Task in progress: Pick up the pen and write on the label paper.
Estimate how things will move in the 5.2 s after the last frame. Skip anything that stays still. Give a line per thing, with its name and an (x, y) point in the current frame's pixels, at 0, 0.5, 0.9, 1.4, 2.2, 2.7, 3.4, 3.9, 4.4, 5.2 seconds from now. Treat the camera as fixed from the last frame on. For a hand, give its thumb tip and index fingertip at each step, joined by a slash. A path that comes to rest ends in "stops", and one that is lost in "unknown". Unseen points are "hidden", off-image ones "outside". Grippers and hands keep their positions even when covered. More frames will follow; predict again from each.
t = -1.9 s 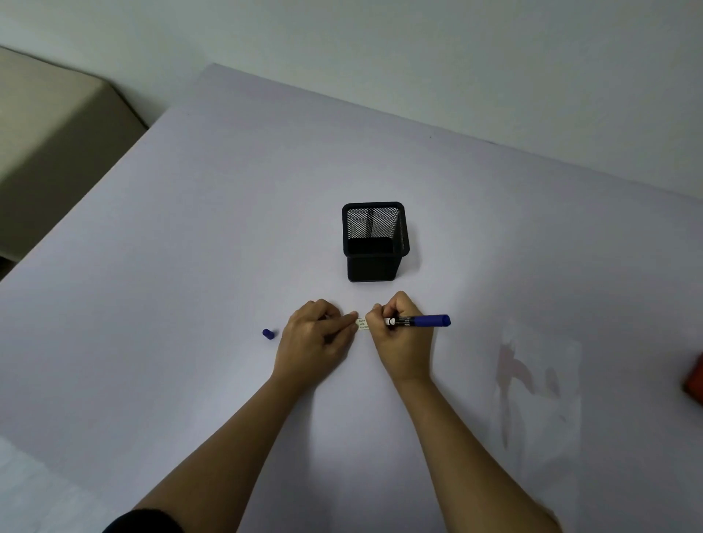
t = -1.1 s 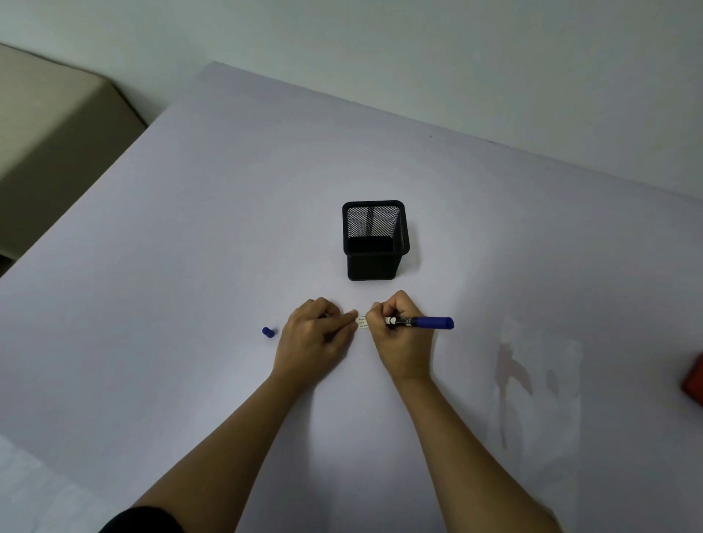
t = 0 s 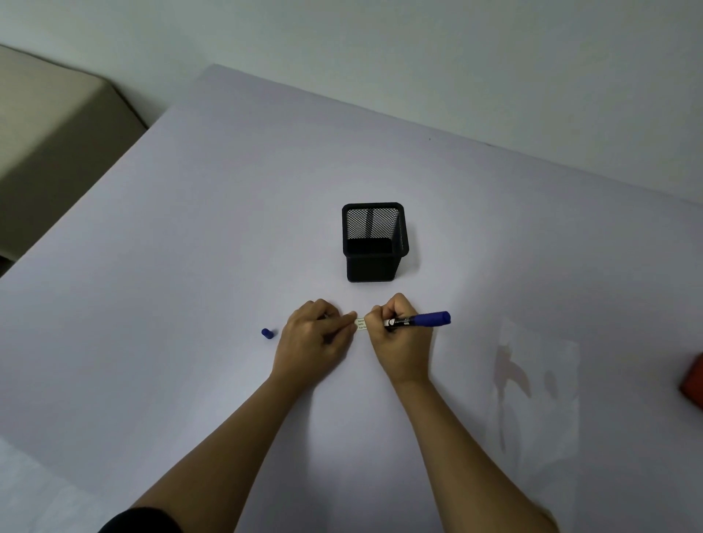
left hand: (353, 322)/(353, 313) (335, 314)/(338, 297) (333, 314)/(338, 298) (339, 312)/(334, 292) stops

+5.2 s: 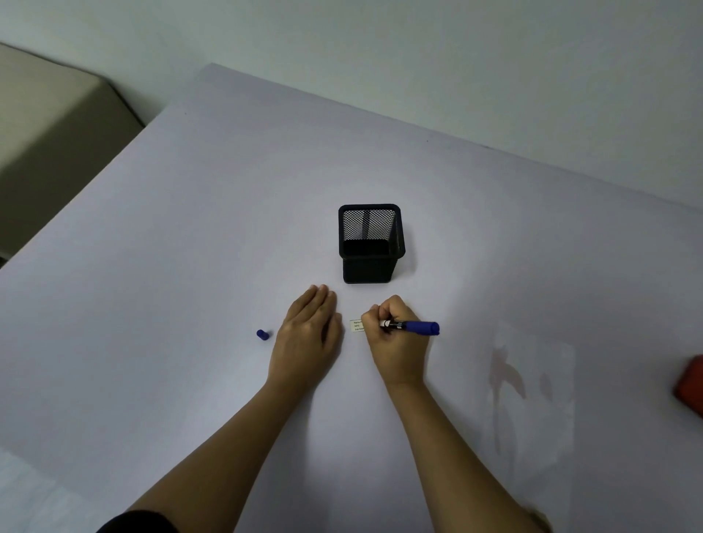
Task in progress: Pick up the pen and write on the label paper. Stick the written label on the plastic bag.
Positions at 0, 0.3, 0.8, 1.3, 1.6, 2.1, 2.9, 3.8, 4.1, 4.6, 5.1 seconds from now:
blue marker pen: (402, 325) (402, 327) (410, 323) (476, 319) (484, 305) (494, 277) (496, 266) (392, 211) (379, 231) stops
small blue pen cap: (263, 334) (263, 334) (263, 334) (263, 334) (289, 323) (361, 292) (392, 284) (361, 234) hidden hidden hidden
left hand: (337, 315)/(330, 295) (338, 316)/(330, 295) (338, 315)/(331, 293) (302, 318)/(305, 297) (272, 345)/(273, 326) (342, 291)/(356, 286) (375, 271)/(392, 281) (335, 237)/(337, 263) (339, 238)/(347, 255) (319, 289)/(321, 285) (350, 328)/(351, 316)
right hand: (373, 308)/(381, 323) (372, 309)/(381, 324) (379, 304)/(386, 320) (438, 286)/(440, 306) (479, 288)/(467, 296) (479, 265)/(465, 266) (461, 260)/(469, 259) (406, 181)/(407, 183) (382, 209)/(386, 210) (442, 265)/(442, 264) (374, 333)/(379, 318)

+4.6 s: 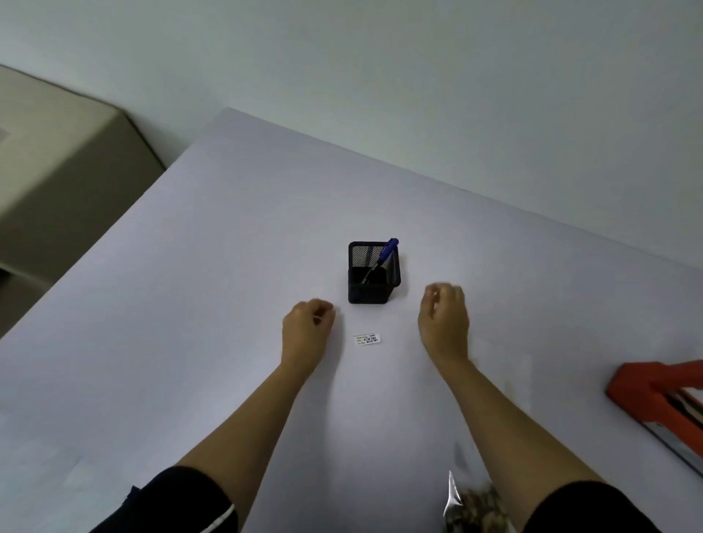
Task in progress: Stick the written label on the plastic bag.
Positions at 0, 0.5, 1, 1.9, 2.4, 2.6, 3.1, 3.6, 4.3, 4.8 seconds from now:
small white label sticker: (368, 339) (368, 342) (378, 328) (512, 373) (522, 376) (520, 374) (512, 368) (514, 372) (514, 377) (521, 380)
left hand: (330, 310)/(331, 306) (354, 342)/(354, 331) (363, 335)/(368, 333) (479, 359)/(496, 354) (486, 363)/(503, 356) (486, 360)/(501, 347) (481, 356)/(492, 354) (478, 354)/(495, 343) (478, 363)/(496, 352) (479, 364)/(499, 363)
right hand: (428, 292)/(428, 291) (374, 346)/(377, 334) (392, 337)/(387, 332) (519, 367)/(513, 359) (529, 366)/(523, 360) (527, 365)/(519, 352) (518, 362)/(511, 353) (516, 374)/(517, 355) (519, 375)/(523, 350) (514, 364)/(517, 333)

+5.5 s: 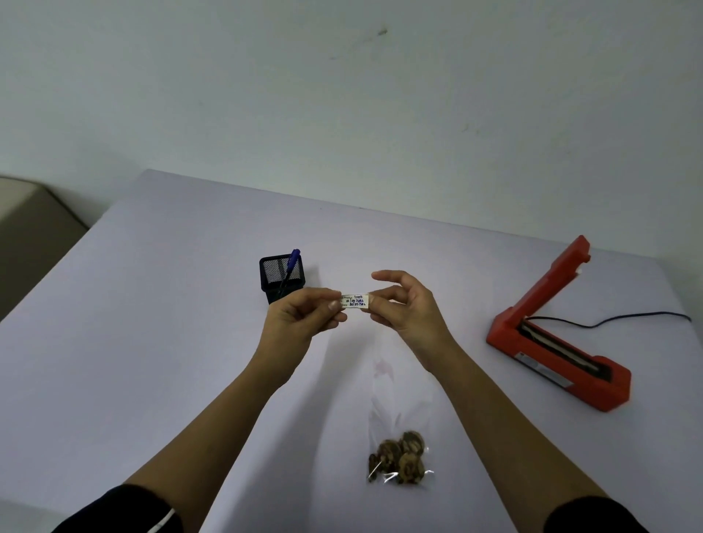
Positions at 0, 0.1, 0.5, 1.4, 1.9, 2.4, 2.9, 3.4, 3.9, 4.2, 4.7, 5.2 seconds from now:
small white label sticker: (354, 301) (352, 301) (354, 302) (351, 300) (347, 303) (273, 310) (233, 340) (327, 330) (415, 353) (405, 358) (406, 365) (405, 366)
white label backing paper: hidden hidden hidden hidden hidden (310, 330) (290, 356) (304, 356) stops
left hand: (331, 306)/(340, 297) (330, 306)/(338, 298) (333, 306)/(341, 298) (330, 305)/(337, 290) (326, 302)/(335, 298) (257, 312)/(259, 301) (218, 341)/(220, 331) (316, 334)/(318, 326) (401, 352)/(403, 347) (394, 356)/(394, 352) (395, 361)/(395, 356) (392, 361)/(394, 359)
right hand: (366, 297)/(369, 278) (363, 297)/(368, 278) (368, 301)/(367, 283) (366, 292)/(364, 273) (361, 297)/(361, 277) (326, 330)/(321, 320) (304, 352)/(301, 351) (376, 343)/(374, 341) (428, 372)/(429, 356) (423, 378)/(423, 359) (418, 380)/(421, 365) (419, 379)/(412, 365)

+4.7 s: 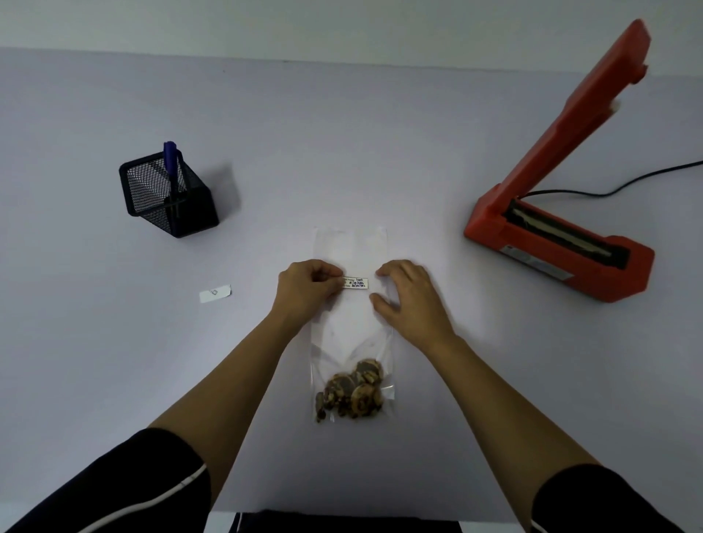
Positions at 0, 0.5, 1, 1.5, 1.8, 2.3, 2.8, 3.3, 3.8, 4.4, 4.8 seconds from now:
small white label sticker: (355, 284) (354, 285) (354, 285) (353, 284) (353, 284) (353, 284) (353, 284) (353, 284) (353, 284) (350, 270) (358, 148)
clear plastic bag of dried slices: (353, 326) (353, 326) (353, 326) (353, 326) (353, 326) (353, 326) (353, 326) (353, 326) (353, 326) (350, 310) (357, 191)
left hand: (342, 279)/(342, 273) (340, 279)/(342, 276) (337, 281)/(339, 279) (341, 305)/(341, 279) (342, 306)/(342, 283) (343, 303)/(338, 276) (342, 301)/(337, 277) (342, 302)/(342, 277) (329, 293)/(308, 262) (309, 304)/(316, 311) (314, 189)/(320, 190)
right hand: (375, 297)/(379, 278) (375, 296)/(367, 280) (375, 297)/(369, 287) (376, 296)/(368, 270) (381, 301)/(365, 276) (378, 297)/(366, 271) (379, 294)/(368, 271) (377, 297)/(366, 273) (380, 297)/(394, 266) (365, 314)/(382, 310) (371, 194)/(385, 194)

